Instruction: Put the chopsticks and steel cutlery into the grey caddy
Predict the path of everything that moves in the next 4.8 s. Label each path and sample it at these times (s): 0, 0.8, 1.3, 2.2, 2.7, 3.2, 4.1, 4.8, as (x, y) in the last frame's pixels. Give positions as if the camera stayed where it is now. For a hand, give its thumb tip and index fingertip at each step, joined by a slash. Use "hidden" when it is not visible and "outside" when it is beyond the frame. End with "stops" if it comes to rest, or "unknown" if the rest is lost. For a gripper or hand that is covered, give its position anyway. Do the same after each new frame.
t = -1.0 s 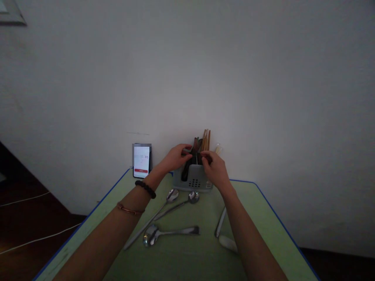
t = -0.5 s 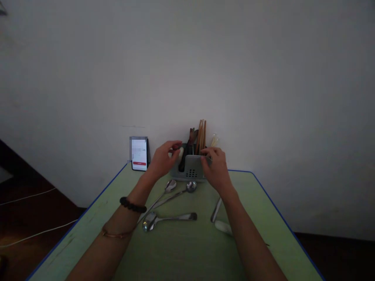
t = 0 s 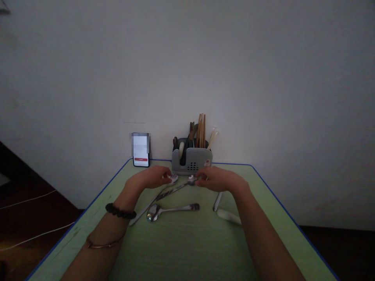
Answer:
white-handled fork: (236, 219) (236, 219) (213, 189) (187, 172) (194, 166) (190, 156) (189, 153) (177, 128)
left hand: (171, 180)/(171, 178) (181, 210)/(188, 201) (191, 191)/(190, 191) (180, 172)/(175, 172) (187, 169)/(189, 161) (184, 157)/(182, 150) (183, 155)/(181, 150) (179, 126)/(178, 110)
right hand: (197, 182)/(196, 182) (228, 212)/(226, 205) (195, 185)/(202, 188) (176, 178)/(178, 176) (185, 169)/(188, 174) (185, 159)/(184, 154) (190, 150)/(189, 146) (203, 150)/(200, 145)

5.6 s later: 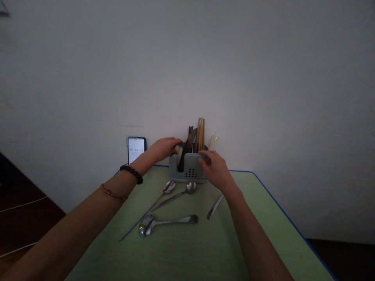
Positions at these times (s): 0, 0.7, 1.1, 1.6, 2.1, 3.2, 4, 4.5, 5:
short steel spoon: (217, 205) (217, 205) (217, 205) (213, 204) (204, 205) (195, 151) (195, 145) (186, 146) (187, 147)
left hand: (177, 151)/(182, 147) (171, 154)/(171, 153) (175, 192)/(175, 191) (177, 205)/(178, 200) (186, 204)/(187, 204) (184, 168)/(186, 163) (177, 155)/(178, 144) (176, 167)/(178, 151) (176, 168)/(178, 150)
right hand: (201, 158)/(197, 153) (199, 162)/(195, 153) (223, 177)/(223, 180) (220, 210)/(215, 203) (204, 208)/(199, 204) (198, 145)/(199, 149) (207, 136)/(208, 142) (186, 142)/(189, 146) (189, 146)/(192, 146)

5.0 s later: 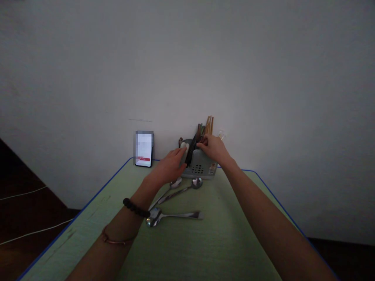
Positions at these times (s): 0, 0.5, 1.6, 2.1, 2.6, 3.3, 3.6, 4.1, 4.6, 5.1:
round-bowled steel spoon: (182, 190) (182, 190) (201, 201) (205, 190) (210, 183) (214, 184) (213, 181) (206, 165) (200, 161) (198, 165)
left hand: (185, 163)/(187, 147) (185, 165)/(187, 147) (178, 186)/(175, 185) (186, 184)/(181, 189) (194, 165)/(192, 166) (189, 170)/(189, 169) (192, 168)/(188, 170) (198, 176)/(195, 178) (200, 166)/(186, 182) (197, 170)/(188, 182)
right hand: (198, 143)/(200, 143) (205, 144)/(208, 145) (207, 204)/(204, 205) (205, 193)/(201, 194) (199, 177)/(200, 187) (196, 176)/(202, 185) (198, 173)/(204, 181) (208, 148)/(208, 154) (213, 143)/(213, 148) (207, 165)/(209, 167)

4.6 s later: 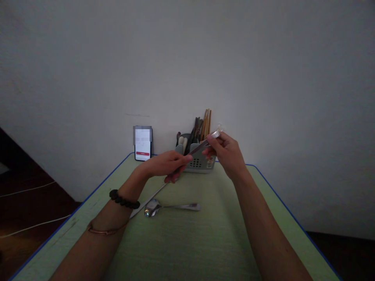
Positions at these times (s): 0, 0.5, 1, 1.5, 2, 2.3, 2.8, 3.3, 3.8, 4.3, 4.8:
round-bowled steel spoon: (195, 153) (194, 157) (194, 163) (194, 165) (194, 165) (194, 156) (201, 135) (192, 139) (189, 140) (186, 145) (185, 146)
left hand: (195, 157)/(181, 173) (192, 161)/(184, 173) (192, 163)/(187, 172) (192, 169)/(190, 173) (194, 166)/(186, 173) (184, 160)/(183, 161) (184, 147)/(181, 146) (179, 159)/(178, 145) stops
right hand: (206, 134)/(208, 140) (201, 156)/(203, 158) (197, 162)/(201, 171) (196, 167)/(198, 171) (196, 166)/(196, 171) (202, 154)/(206, 163) (217, 125)/(213, 129) (197, 134)/(199, 139) (192, 131)/(195, 136) (183, 137)/(186, 141) (180, 135)/(182, 140)

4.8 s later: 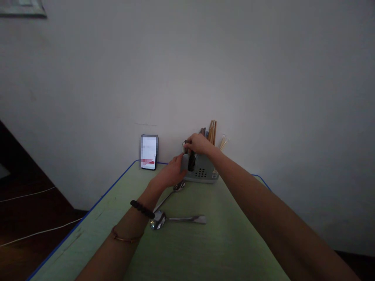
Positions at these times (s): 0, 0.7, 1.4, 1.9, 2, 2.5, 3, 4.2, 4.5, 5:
round-bowled steel spoon: (191, 155) (190, 147) (190, 148) (193, 151) (192, 154) (192, 156) (195, 150) hidden hidden hidden
long slender steel spoon: (165, 201) (165, 201) (165, 201) (165, 201) (165, 201) (165, 201) (165, 201) (175, 191) (181, 186) (192, 185)
left hand: (185, 170)/(185, 154) (185, 168)/(184, 153) (183, 167)/(185, 153) (184, 168)/(184, 152) (184, 168)/(183, 153) (184, 168)/(183, 152) (184, 169)/(184, 152) (184, 190)/(185, 193) (194, 188)/(191, 190) (190, 184)/(183, 186)
right hand: (186, 145)/(188, 149) (188, 135)/(189, 138) (185, 132)/(186, 139) (191, 136)/(191, 143) (187, 143)/(189, 148) (185, 139)/(187, 142) (207, 142)/(202, 145) (193, 186)/(195, 187) (193, 183)/(199, 195) (204, 192)/(206, 200)

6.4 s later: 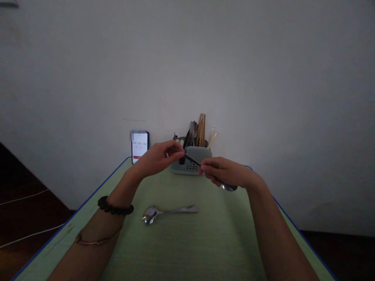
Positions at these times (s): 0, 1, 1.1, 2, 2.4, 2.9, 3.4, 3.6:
long slender steel spoon: (204, 167) (204, 186) (204, 187) (205, 181) (200, 157) (187, 127) (179, 133) (176, 139)
left hand: (184, 154)/(182, 155) (189, 165)/(188, 161) (189, 165)/(186, 162) (189, 158)/(188, 155) (174, 145)/(176, 142) (172, 154)/(176, 150) (173, 154)/(174, 144) (173, 155)/(176, 149)
right hand: (200, 168)/(201, 176) (194, 179)/(198, 184) (193, 179)/(199, 185) (191, 170)/(197, 175) (198, 143)/(201, 151) (188, 110)/(190, 113) (180, 120)/(181, 122) (175, 129)/(175, 128)

